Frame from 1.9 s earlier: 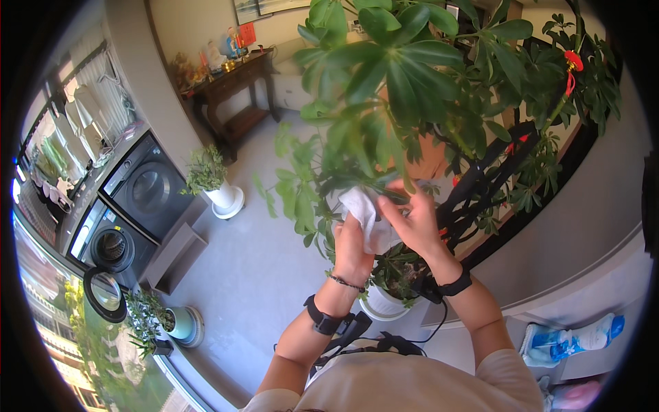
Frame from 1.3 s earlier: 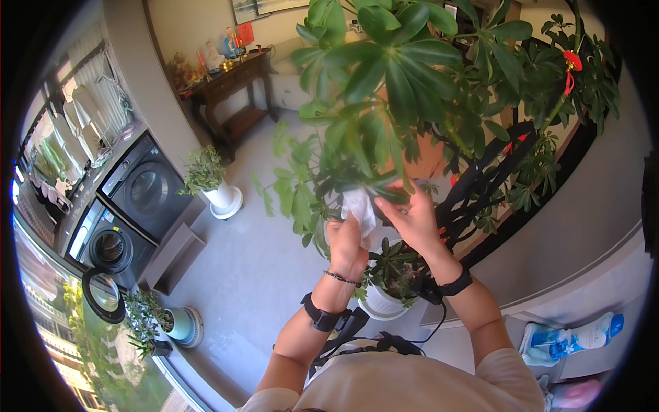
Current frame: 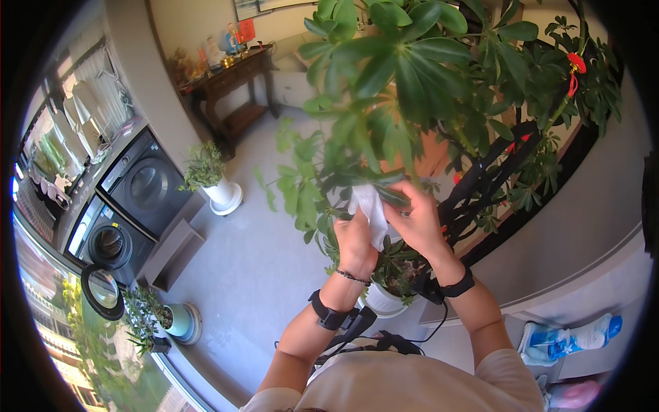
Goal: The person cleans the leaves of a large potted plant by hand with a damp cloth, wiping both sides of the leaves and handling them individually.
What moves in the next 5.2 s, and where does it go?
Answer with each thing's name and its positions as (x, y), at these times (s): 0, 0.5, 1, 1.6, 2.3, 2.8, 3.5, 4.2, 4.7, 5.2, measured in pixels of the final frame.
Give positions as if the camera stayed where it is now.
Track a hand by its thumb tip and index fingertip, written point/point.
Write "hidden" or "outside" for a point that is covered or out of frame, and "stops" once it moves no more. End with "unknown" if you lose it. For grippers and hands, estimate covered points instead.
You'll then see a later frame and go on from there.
white cleaning cloth: (369, 211) (372, 224) (372, 230) (367, 204) (370, 197) (388, 247) (343, 273) (352, 240) (332, 263) (343, 240)
left hand: (368, 199)/(371, 194) (377, 214)/(373, 197) (368, 214)/(368, 199) (356, 192)/(358, 184) (361, 184)/(356, 179) (380, 234)/(386, 227) (332, 265)/(348, 256) (354, 232)/(362, 231) (333, 262)/(336, 237) (342, 218)/(348, 212)
right hand: (386, 201)/(388, 194) (387, 201)/(387, 193) (394, 190)/(394, 180) (397, 193)/(396, 185) (395, 200)/(394, 189) (397, 190)/(396, 181) (366, 233)/(366, 220) (375, 230)/(373, 218) (374, 232)/(369, 222) (381, 224)/(375, 217)

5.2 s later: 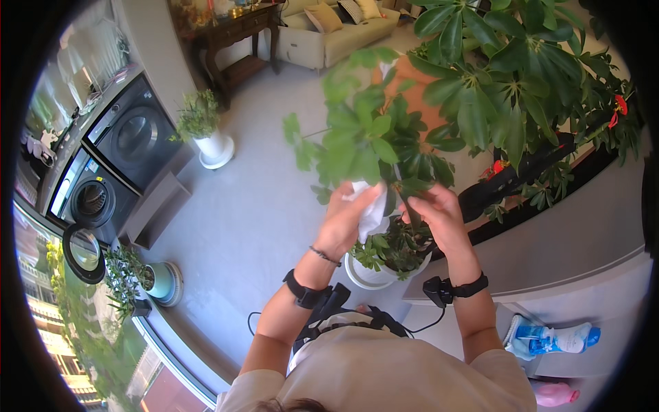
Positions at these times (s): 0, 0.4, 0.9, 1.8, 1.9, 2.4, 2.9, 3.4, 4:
white cleaning cloth: (370, 209) (356, 210) (358, 214) (361, 217) (359, 218) (338, 196) (368, 191) (343, 228) (378, 202)
left hand: (374, 185)/(375, 179) (363, 193)/(367, 187) (363, 200)/(359, 182) (370, 200)/(376, 185) (365, 203)/(372, 183) (330, 172)/(344, 165) (374, 170)/(367, 157) (369, 232)/(335, 195) (381, 198)/(389, 186)
right hand: (414, 198)/(408, 189) (410, 198)/(404, 190) (408, 197)/(401, 188) (407, 199)/(401, 190) (407, 198)/(400, 190) (409, 197)/(402, 185) (410, 198)/(402, 186) (399, 198)/(394, 185) (388, 201)/(386, 195)

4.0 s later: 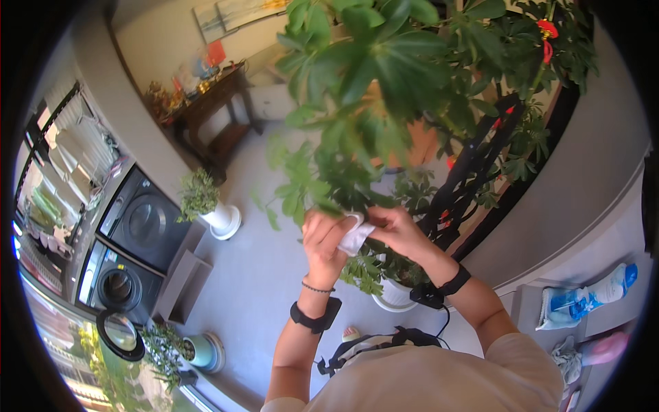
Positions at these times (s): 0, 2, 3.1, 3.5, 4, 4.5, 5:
white cleaning cloth: (353, 235) (498, 187) (491, 176) (493, 181) (517, 206) (439, 271) (436, 269)
left hand: (353, 232)/(354, 219) (474, 283)/(470, 261) (490, 198)/(486, 175) (466, 173)/(469, 178) (489, 231)/(492, 226) (402, 295)/(405, 294) (400, 274)/(399, 270)
right hand: (364, 231)/(361, 226) (493, 176)/(492, 170) (490, 178)/(484, 170) (498, 184)/(491, 176) (535, 199)/(522, 191) (449, 254)/(436, 254) (444, 258)/(435, 256)

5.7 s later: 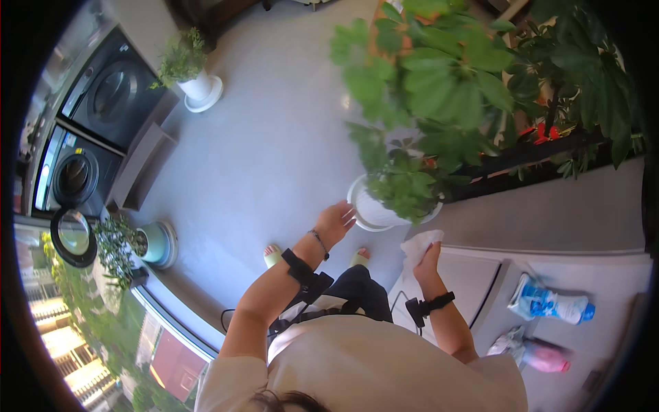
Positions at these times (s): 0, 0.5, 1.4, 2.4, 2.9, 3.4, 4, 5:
white cleaning cloth: (420, 247) (357, 213) (350, 207) (370, 203) (366, 201) (369, 195) (375, 178) (379, 184)
left hand: (346, 206)/(346, 202) (355, 162)/(362, 153) (414, 186)/(417, 195) (404, 216)/(398, 224) (394, 212)/(387, 216) (398, 212)/(388, 215) (396, 220)/(387, 222) (416, 221)/(395, 224)
right hand: (439, 236)/(427, 232) (364, 216)/(363, 208) (353, 216)/(356, 212) (372, 216)/(382, 217) (374, 205)/(377, 208) (368, 199)/(374, 206) (375, 184)/(381, 184) (383, 193)/(387, 197)

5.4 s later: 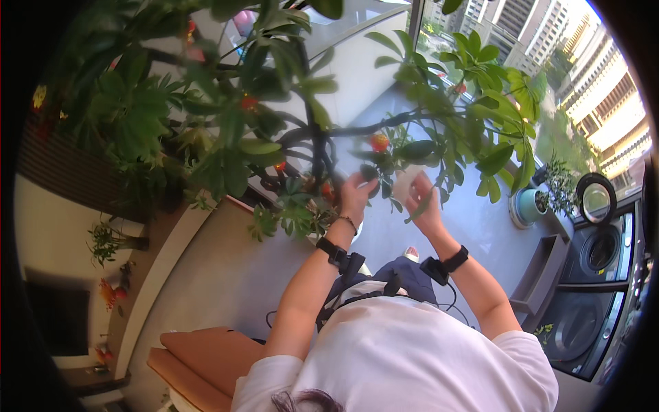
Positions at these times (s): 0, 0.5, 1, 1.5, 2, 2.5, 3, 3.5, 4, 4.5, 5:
white cleaning cloth: (406, 185) (382, 168) (382, 169) (408, 173) (388, 179) (390, 178) (400, 196) (387, 185) stops
right hand: (403, 194)/(402, 183) (387, 173)/(387, 167) (389, 164)/(386, 163) (405, 174)/(407, 163) (391, 174)/(389, 170) (398, 166)/(394, 160) (401, 198)/(407, 181) (391, 179)/(392, 171) (396, 172)/(394, 165) (390, 190)/(398, 170) (390, 182)/(390, 171)

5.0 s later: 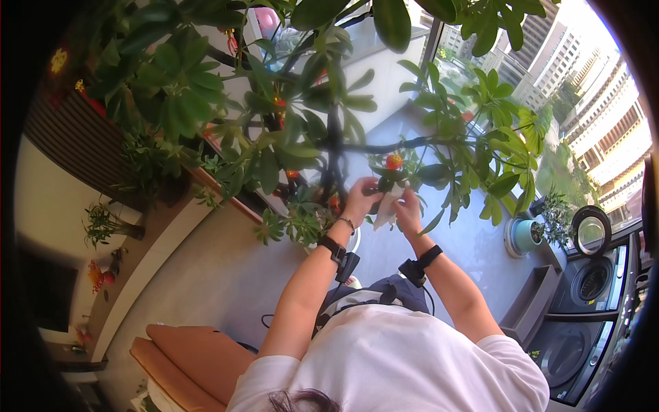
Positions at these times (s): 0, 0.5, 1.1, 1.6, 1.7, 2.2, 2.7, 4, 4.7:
white cleaning cloth: (388, 206) (400, 206) (402, 233) (357, 248) (352, 236) (356, 201) (362, 201) stops
left hand: (383, 195)/(377, 183) (383, 193)/(379, 181) (367, 218)/(372, 215) (365, 253)/(372, 241) (365, 236)/(371, 227) (361, 186)/(368, 185) (364, 194)/(371, 188) (370, 202)/(377, 190) (370, 201)/(373, 193)
right hand: (394, 201)/(395, 191) (412, 200)/(415, 195) (438, 232)/(411, 221) (400, 236)/(391, 235) (403, 218)/(401, 214) (388, 192)/(394, 192) (386, 204)/(388, 191) (390, 193)/(389, 195) (391, 192)/(390, 196)

